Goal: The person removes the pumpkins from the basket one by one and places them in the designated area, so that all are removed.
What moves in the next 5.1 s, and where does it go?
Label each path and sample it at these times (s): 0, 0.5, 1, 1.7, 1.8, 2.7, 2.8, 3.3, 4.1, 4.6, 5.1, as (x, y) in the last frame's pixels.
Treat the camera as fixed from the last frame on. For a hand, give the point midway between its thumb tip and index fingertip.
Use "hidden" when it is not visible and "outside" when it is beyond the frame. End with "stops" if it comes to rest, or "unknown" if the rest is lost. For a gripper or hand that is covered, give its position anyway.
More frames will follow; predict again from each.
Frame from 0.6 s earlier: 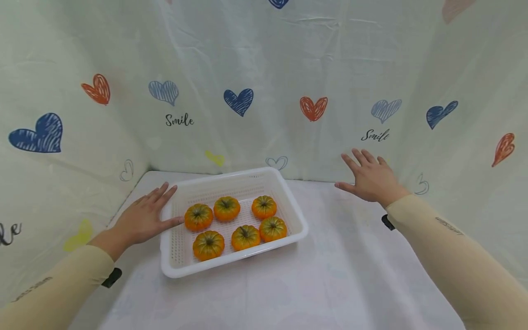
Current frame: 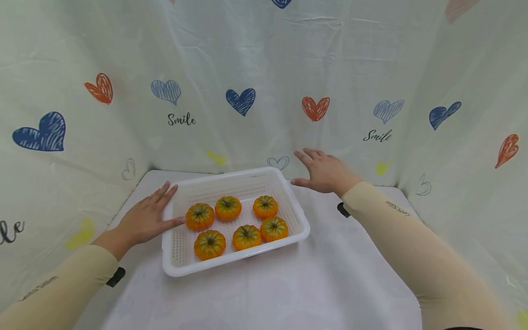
small orange pumpkin: (229, 208) (229, 208) (229, 208) (229, 208) (229, 208) (226, 212) (226, 212) (228, 206) (264, 178) (310, 173) (319, 184)
right hand: (292, 168) (252, 177) (232, 191) (222, 205) (222, 207) (221, 213) (221, 213) (222, 207) (260, 178) (308, 171) (317, 182)

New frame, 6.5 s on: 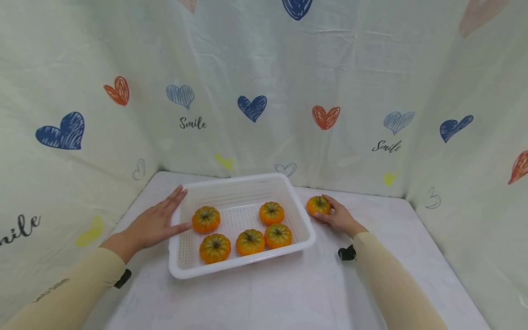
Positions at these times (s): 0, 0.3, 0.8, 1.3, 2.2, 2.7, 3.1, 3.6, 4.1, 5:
right hand: (317, 206) (317, 206) (322, 208) (334, 191) (266, 168) (229, 183) (215, 195) (206, 209) (204, 215) (202, 222)

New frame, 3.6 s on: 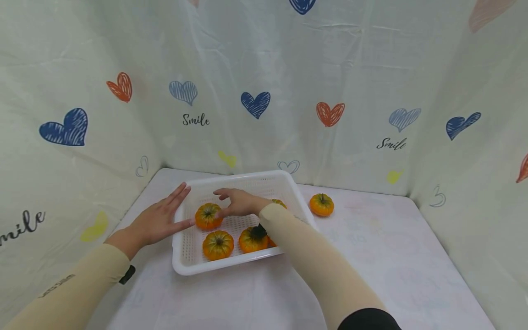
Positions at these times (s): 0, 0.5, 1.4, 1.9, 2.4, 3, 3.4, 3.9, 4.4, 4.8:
small orange pumpkin: (209, 216) (209, 216) (208, 221) (209, 223) (212, 222) (220, 213) (230, 204) (257, 191) (292, 182) (315, 182)
right hand: (209, 206) (207, 213) (205, 219) (205, 222) (206, 221) (213, 212) (223, 205) (251, 190) (289, 180) (314, 178)

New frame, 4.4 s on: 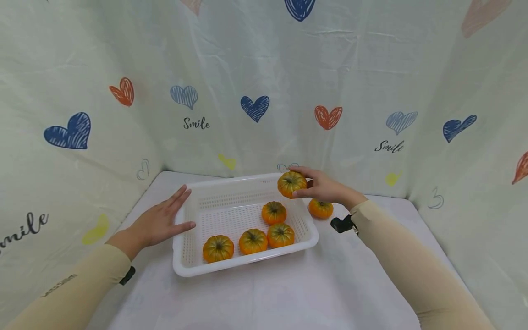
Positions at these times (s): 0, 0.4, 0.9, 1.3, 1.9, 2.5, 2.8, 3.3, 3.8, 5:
small orange pumpkin: (291, 184) (314, 184) (337, 189) (345, 197) (345, 208) stops
right hand: (288, 182) (313, 180) (336, 186) (344, 195) (345, 205) (342, 207) (342, 207) (342, 207) (347, 210) (311, 164)

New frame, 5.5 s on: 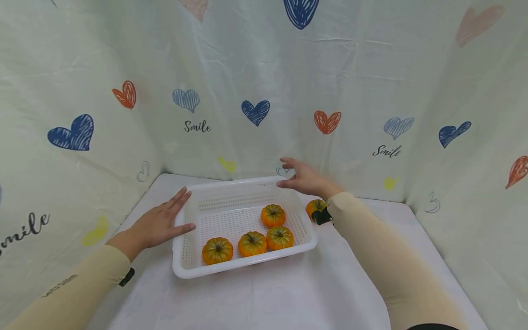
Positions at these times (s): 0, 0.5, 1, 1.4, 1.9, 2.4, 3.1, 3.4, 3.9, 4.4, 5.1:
small orange pumpkin: (273, 216) (273, 216) (270, 217) (260, 221) (253, 221) (253, 221) (252, 222) (251, 221) (251, 222) (251, 221) (254, 212)
right hand: (276, 172) (259, 192) (256, 203) (251, 211) (249, 217) (249, 222) (249, 223) (247, 223) (247, 224) (247, 223) (250, 213)

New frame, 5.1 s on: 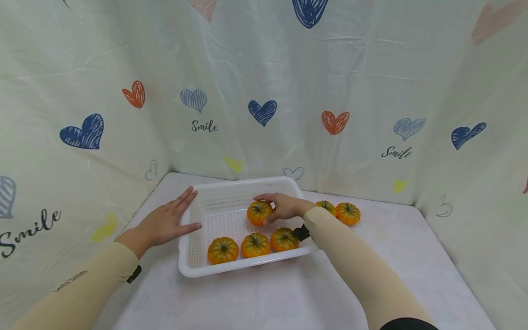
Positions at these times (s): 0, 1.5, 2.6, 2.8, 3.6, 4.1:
small orange pumpkin: (260, 213) (310, 192) (363, 205) (369, 207) (374, 216) (372, 220)
right hand: (256, 213) (307, 192) (362, 204) (367, 206) (375, 215) (373, 219)

